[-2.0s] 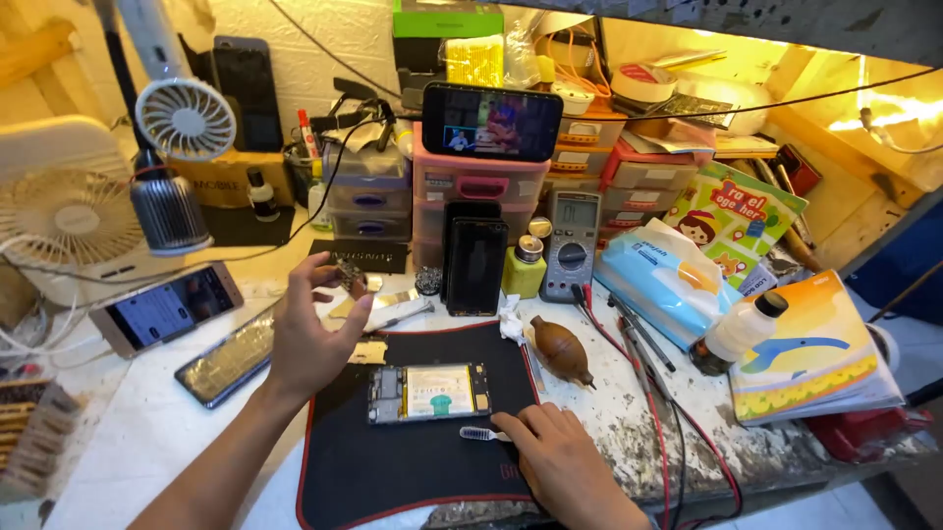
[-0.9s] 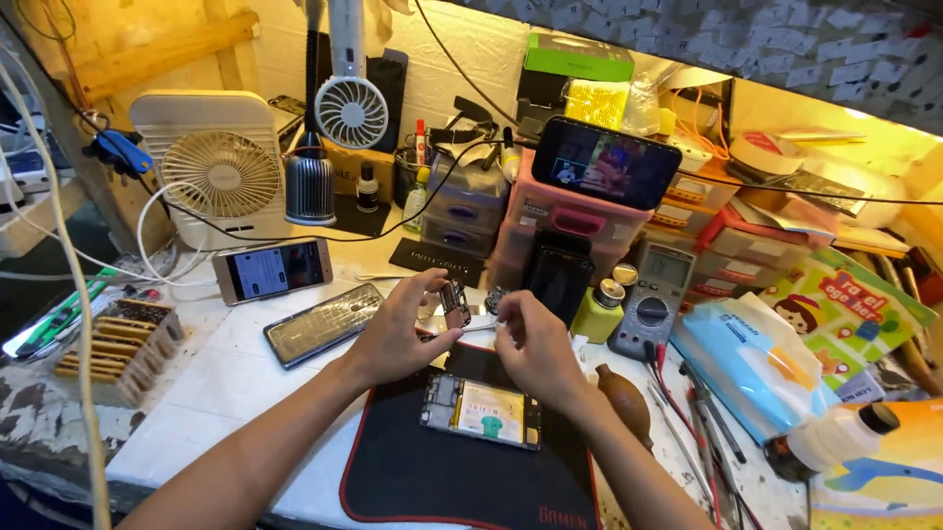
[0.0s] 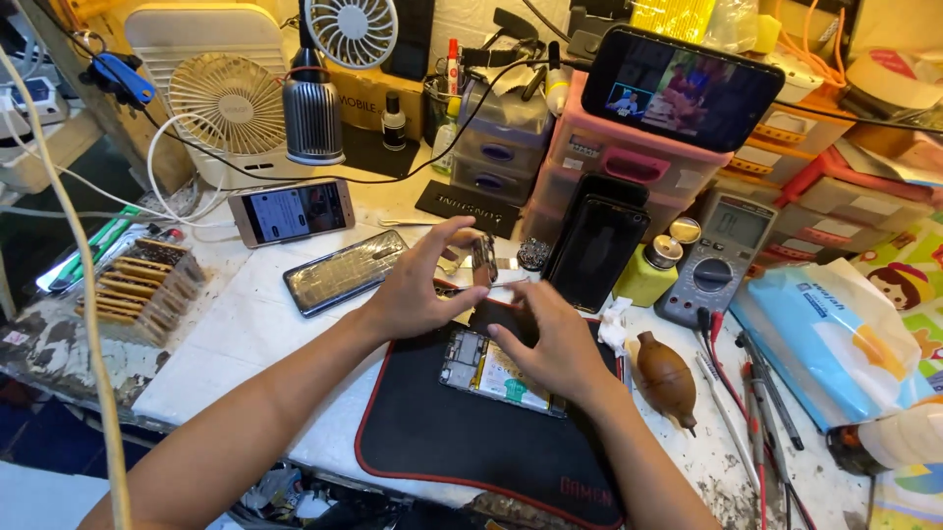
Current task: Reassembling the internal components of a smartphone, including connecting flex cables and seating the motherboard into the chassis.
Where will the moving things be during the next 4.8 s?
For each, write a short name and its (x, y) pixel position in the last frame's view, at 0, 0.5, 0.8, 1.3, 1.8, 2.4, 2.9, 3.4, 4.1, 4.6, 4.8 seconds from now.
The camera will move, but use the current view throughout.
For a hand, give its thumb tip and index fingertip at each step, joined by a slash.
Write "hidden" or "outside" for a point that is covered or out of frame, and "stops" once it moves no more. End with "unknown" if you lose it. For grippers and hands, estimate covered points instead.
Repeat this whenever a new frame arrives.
small phone motherboard: (483, 262) (460, 255) (495, 270) (506, 287) (504, 288) (493, 293) (491, 293) (530, 275) (487, 315) stops
left hand: (486, 293)/(472, 217) (471, 279)/(460, 213) (488, 297)/(481, 221) (495, 314)/(503, 238) (484, 283)/(510, 251) (479, 295)/(502, 243) (477, 284)/(504, 250) (485, 275)/(514, 270) (473, 259)/(520, 285) (479, 267)/(524, 286) (481, 274)/(524, 286)
right hand: (491, 333)/(502, 286) (477, 399)/(498, 319) (484, 333)/(516, 270) (503, 313)/(505, 302) (511, 307)/(517, 298) (513, 309)/(509, 299) (514, 303)/(507, 294) (551, 283)/(539, 284) (507, 313)/(498, 318) stops

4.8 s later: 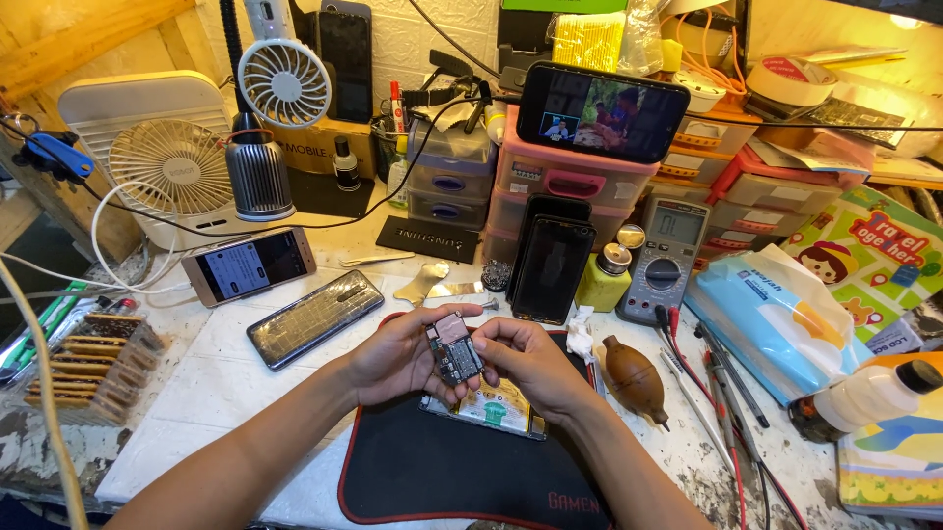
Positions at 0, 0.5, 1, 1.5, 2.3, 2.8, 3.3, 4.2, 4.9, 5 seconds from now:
small phone motherboard: (454, 349) (456, 348) (462, 347) (423, 335) (433, 379) (438, 379) (443, 381) stops
left hand: (444, 308)/(488, 313) (445, 313)/(482, 309) (451, 321)/(483, 314) (423, 359)/(447, 301) (431, 405)/(467, 343) (438, 410)/(472, 339) (446, 413)/(477, 340) stops
right hand: (475, 342)/(466, 348) (477, 339)/(470, 344) (490, 329)/(478, 324) (486, 348)/(479, 336) (483, 355)/(477, 336) (484, 356)/(477, 338) stops

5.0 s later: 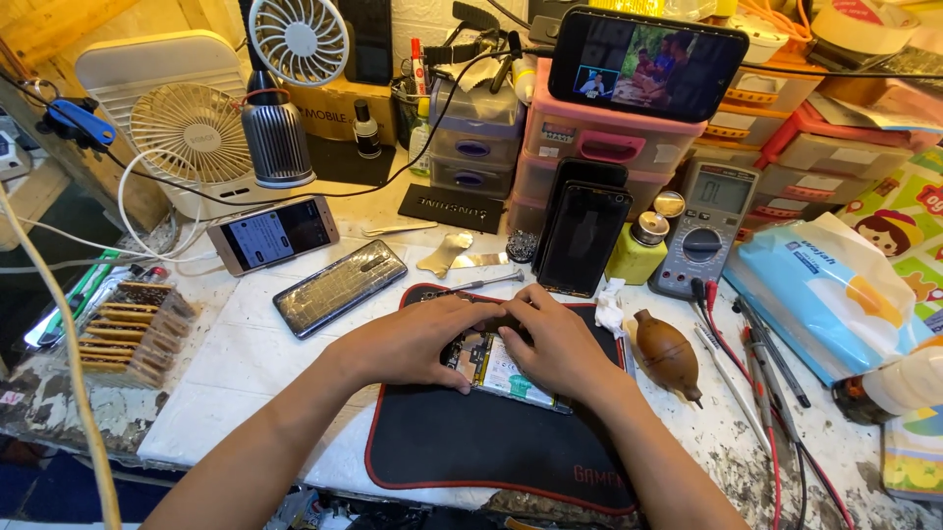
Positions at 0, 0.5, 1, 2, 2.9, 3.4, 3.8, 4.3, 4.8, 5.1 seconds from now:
small phone motherboard: (467, 356) (468, 356) (465, 357) (467, 360) (467, 359) (479, 322) (491, 287) (495, 309) (491, 316) (494, 326)
open phone chassis with battery: (507, 371) (508, 371) (502, 371) (503, 372) (506, 372) (506, 354) (500, 337) (500, 363) (492, 369) (491, 380)
left hand: (470, 392)/(501, 310) (484, 381)/(503, 306) (445, 363)/(454, 374) (445, 341)/(460, 341) (452, 363)/(465, 369) (463, 307)/(476, 284) (469, 296)/(479, 309) (479, 313)/(492, 331) (479, 318)/(489, 337) (486, 325)/(494, 347)
right hand: (502, 333)/(498, 317) (502, 332)/(498, 317) (513, 343)/(479, 338) (506, 341)/(480, 338) (505, 325)/(485, 315) (479, 382)/(509, 314) (479, 327)/(500, 303) (513, 301)/(498, 338) (512, 307)/(496, 343) (514, 315)/(502, 356)

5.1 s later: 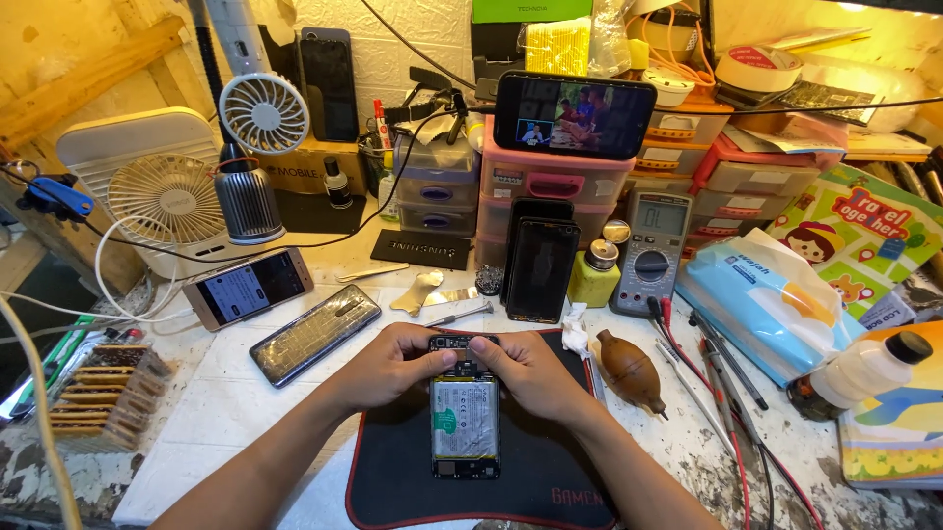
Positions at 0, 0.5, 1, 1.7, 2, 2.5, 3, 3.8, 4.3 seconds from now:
small phone motherboard: (464, 353) (464, 351) (464, 353) (460, 357) (466, 359) (457, 358) (457, 353) (454, 405) (442, 394)
open phone chassis with battery: (464, 406) (464, 401) (464, 404) (466, 410) (467, 414) (460, 412) (457, 406) (498, 426) (468, 403)
left hand: (456, 352)/(465, 374) (452, 352)/(464, 368) (456, 356)/(467, 369) (456, 361)/(466, 379) (456, 361)/(464, 379) (457, 361)/(456, 384) (454, 356)/(459, 378) (394, 284)/(390, 309) (414, 320)/(413, 321)
right hand: (482, 342)/(475, 383) (490, 311)/(479, 381) (480, 327)/(483, 382) (481, 335)/(477, 381) (480, 347)/(499, 391) (482, 339)/(490, 394) (482, 344)/(491, 388) (465, 371)/(454, 383) (440, 426)/(439, 358)

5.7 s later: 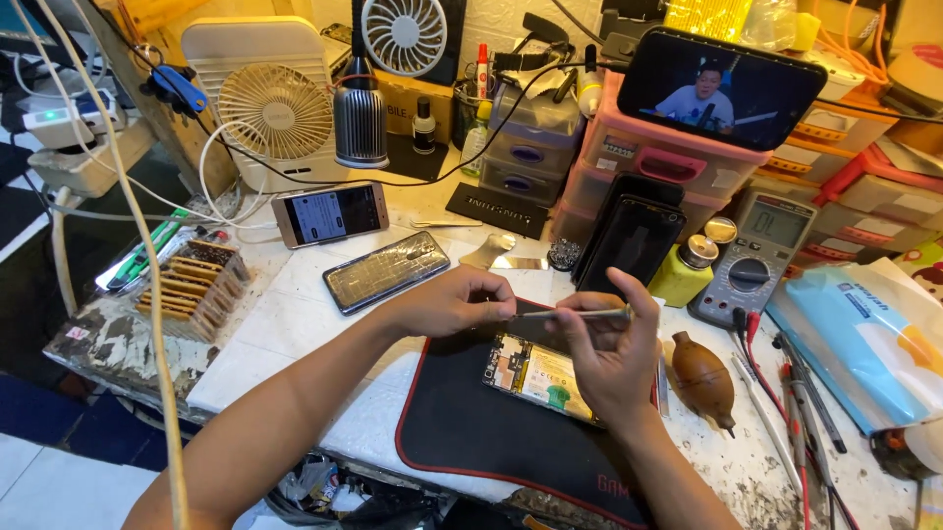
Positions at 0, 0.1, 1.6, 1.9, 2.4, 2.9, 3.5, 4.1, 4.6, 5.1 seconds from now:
slim silver screwdriver: (575, 314) (572, 313) (523, 327) (525, 318) (541, 312) (550, 315) stops
left hand: (517, 311)/(507, 323) (516, 311)/(504, 322) (461, 325)/(459, 335) (468, 330)/(465, 328) (496, 323)/(493, 317) (499, 326)/(500, 328) (511, 337)/(510, 336) stops
right hand: (560, 317)/(620, 271) (549, 320)/(607, 273) (504, 339)/(518, 326) (520, 327)/(532, 309) (537, 317)/(556, 302) (535, 324)/(554, 300) (536, 328)/(570, 282) (534, 330)/(560, 288) (534, 331)/(555, 287) (534, 331)/(551, 287)

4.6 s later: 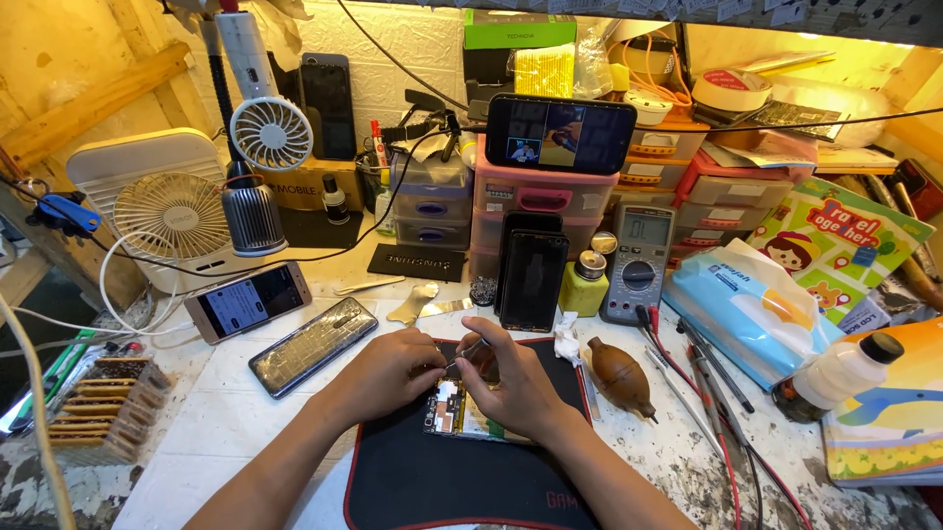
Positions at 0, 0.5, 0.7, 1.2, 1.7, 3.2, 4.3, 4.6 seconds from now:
left hand: (445, 376)/(445, 371) (445, 377)/(444, 372) (441, 377)/(444, 369) (440, 376)/(446, 367) (441, 376)/(446, 368) (449, 372)/(448, 368) (425, 330)/(435, 325) (426, 334)/(436, 325)

